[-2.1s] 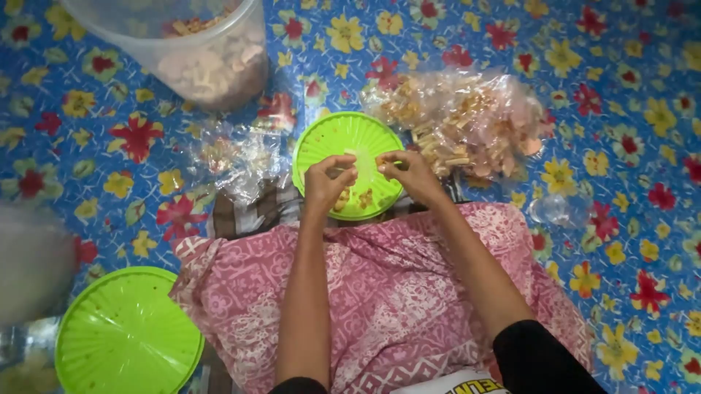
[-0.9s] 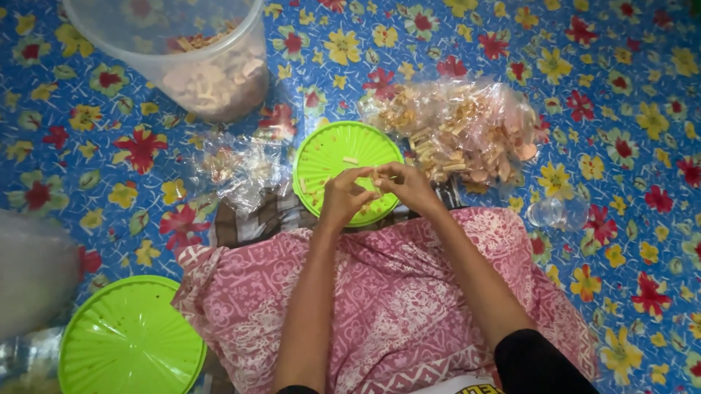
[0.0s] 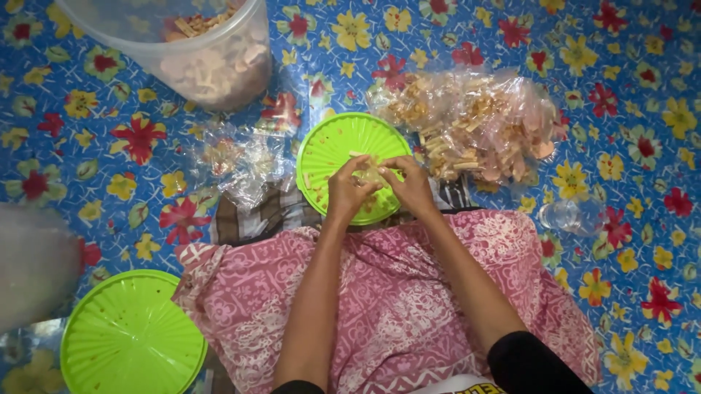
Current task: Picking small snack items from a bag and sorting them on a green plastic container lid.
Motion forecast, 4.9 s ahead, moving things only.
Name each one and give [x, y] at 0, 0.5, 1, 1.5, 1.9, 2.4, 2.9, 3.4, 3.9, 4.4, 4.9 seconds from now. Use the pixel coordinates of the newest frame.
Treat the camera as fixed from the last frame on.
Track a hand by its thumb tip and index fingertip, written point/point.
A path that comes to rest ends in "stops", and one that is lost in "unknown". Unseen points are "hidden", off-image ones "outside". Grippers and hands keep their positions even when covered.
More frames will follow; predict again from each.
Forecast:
small clear plastic bag: [371, 174] [377, 179] [380, 185] [380, 187] [379, 179] [374, 176] [380, 182] [387, 196] [386, 194] [362, 177] [358, 164]
left hand: [385, 190]/[371, 156] [386, 193]/[374, 161] [384, 198]/[373, 169] [383, 193]/[378, 174] [381, 182]/[373, 180] [377, 180]/[375, 180] [380, 188]/[375, 186] [391, 210]/[382, 189] [392, 210]/[389, 187] [359, 174]/[349, 160] [356, 162]/[345, 149]
right hand: [380, 170]/[382, 163] [386, 180]/[389, 173] [390, 189]/[393, 185] [389, 190]/[394, 184] [387, 188]/[388, 182] [381, 189]/[383, 181] [387, 187]/[393, 176] [401, 196]/[395, 194] [403, 198]/[393, 190] [395, 189]/[388, 179] [371, 182]/[366, 180]

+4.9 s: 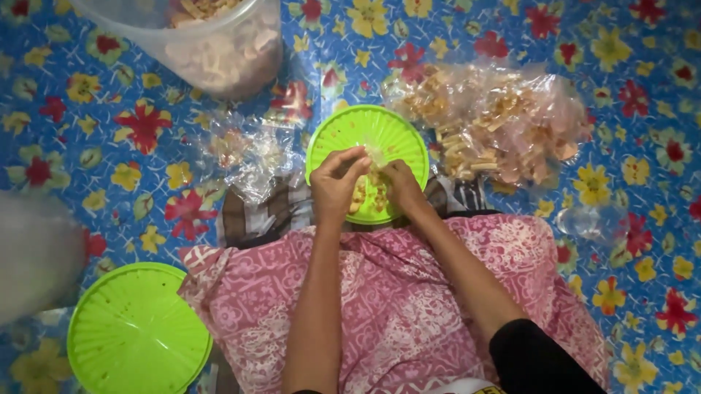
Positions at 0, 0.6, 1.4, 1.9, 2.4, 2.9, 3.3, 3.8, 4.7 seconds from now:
small clear plastic bag: [372, 163] [377, 161] [376, 175] [391, 184] [393, 187] [394, 178] [393, 172] [394, 178] [400, 198]
left hand: [370, 161]/[360, 146] [376, 162]/[365, 148] [377, 177]/[369, 162] [389, 190]/[385, 173] [400, 199]/[390, 168] [401, 191]/[386, 152] [401, 187]/[384, 148] [401, 188]/[382, 149] [386, 187]/[384, 183]
right hand: [382, 178]/[377, 176] [373, 186]/[367, 178] [382, 194]/[381, 184] [402, 185]/[400, 168] [402, 184]/[400, 168] [405, 174]/[405, 158] [402, 166]/[406, 153] [401, 177]/[404, 159] [413, 195]/[410, 186]

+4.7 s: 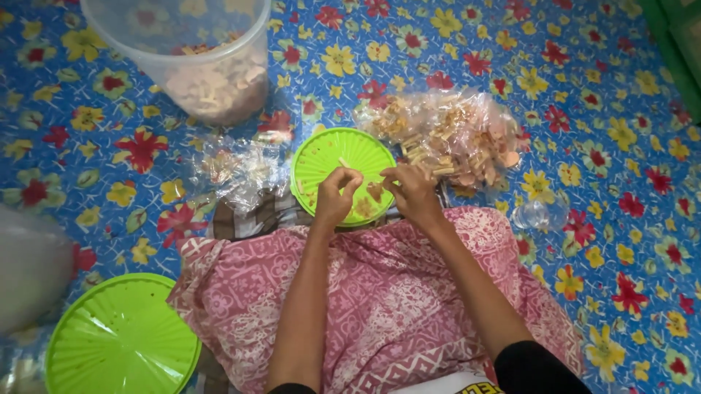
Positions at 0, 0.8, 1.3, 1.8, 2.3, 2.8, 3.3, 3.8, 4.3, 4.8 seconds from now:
small clear plastic bag: [373, 188] [373, 188] [371, 192] [372, 189] [380, 186] [392, 194] [434, 128] hidden hidden hidden
left hand: [361, 179]/[360, 176] [363, 177]/[362, 177] [374, 178]/[370, 173] [372, 175]/[370, 176] [379, 193]/[371, 173] [353, 188]/[351, 176] [340, 181]/[341, 175] [286, 151]/[287, 144] [279, 186]/[275, 178] [261, 165]/[258, 165]
right hand: [385, 185]/[381, 175] [386, 187]/[384, 174] [382, 184]/[383, 180] [379, 184]/[381, 184] [394, 183]/[392, 181] [405, 200]/[403, 195] [433, 130]/[441, 114] [391, 188]/[391, 178] stops

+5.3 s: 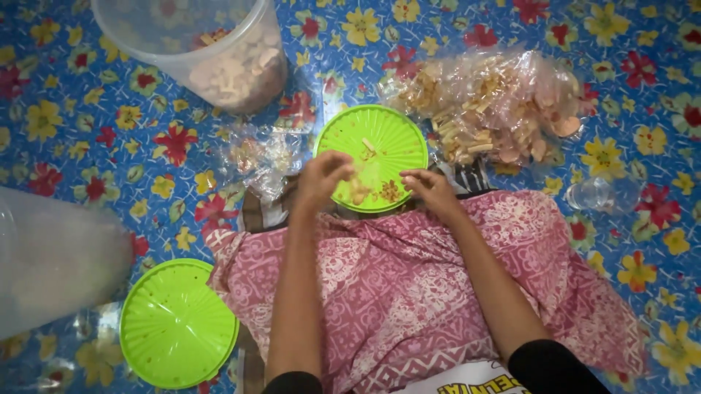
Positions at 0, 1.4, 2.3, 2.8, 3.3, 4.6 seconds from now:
small clear plastic bag: [361, 180] [393, 194] [396, 187] [395, 185] [394, 185] [377, 157]
left hand: [354, 170]/[350, 160] [402, 187]/[399, 183] [388, 180]/[383, 180] [389, 184]/[386, 182] [376, 180]/[380, 171] [377, 161]/[367, 147]
right hand: [405, 179]/[402, 172] [397, 196]/[397, 191] [402, 181]/[407, 177] [408, 190]/[398, 183] [401, 195]/[399, 188] [397, 200]/[395, 179]

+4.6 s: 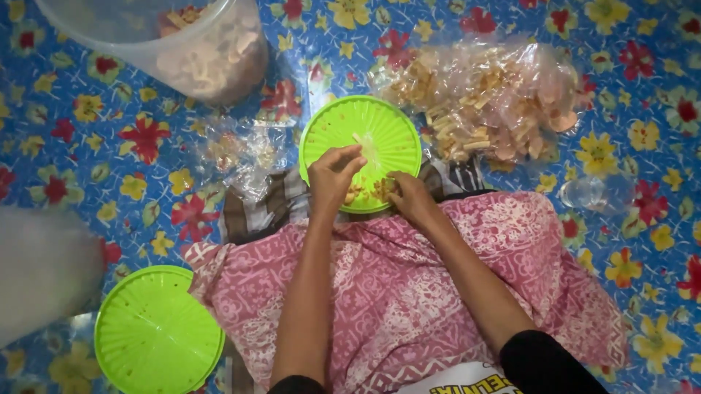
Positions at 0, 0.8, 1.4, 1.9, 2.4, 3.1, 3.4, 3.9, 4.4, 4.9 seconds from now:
small clear plastic bag: [369, 156] [372, 156] [379, 163] [377, 163] [382, 167] [378, 158] [379, 157] [379, 163] [384, 170] [387, 169]
left hand: [369, 161]/[359, 145] [374, 162]/[365, 145] [375, 167]/[368, 150] [376, 169]/[369, 151] [381, 181]/[377, 155] [384, 174]/[378, 145] [388, 174]/[380, 142] [379, 161]/[377, 146] [384, 175]/[386, 152] [391, 186]/[382, 147]
right hand: [389, 198]/[387, 175] [380, 196]/[375, 192] [392, 164]/[392, 152] [389, 163]/[387, 149] [392, 163]/[389, 150] [389, 159]/[384, 148] [389, 153]/[386, 139] [396, 167]/[390, 156] [394, 166]/[389, 154] [392, 168]/[396, 152]

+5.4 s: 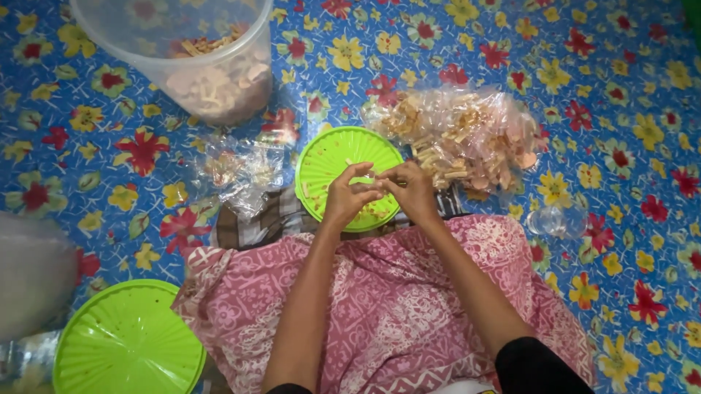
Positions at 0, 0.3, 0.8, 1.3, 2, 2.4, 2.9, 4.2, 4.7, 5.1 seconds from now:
small clear plastic bag: [373, 182] [370, 179] [373, 178] [376, 182] [390, 189] [390, 186] [373, 174] [354, 167] [360, 174] [373, 185]
left hand: [381, 197]/[373, 163] [378, 192]/[367, 160] [382, 191]/[370, 158] [371, 181]/[365, 158] [385, 199]/[375, 173] [389, 204]/[385, 177] [372, 179]/[366, 160] [352, 165]/[341, 149] [357, 175]/[349, 158] [372, 191]/[368, 170]
right hand: [382, 183]/[382, 173] [377, 180]/[374, 170] [380, 178]/[378, 164] [388, 192]/[383, 170] [395, 188]/[393, 186] [392, 185]/[391, 184] [387, 172]/[380, 160] [363, 206]/[359, 198] [374, 179]/[376, 172] [383, 180]/[383, 170]

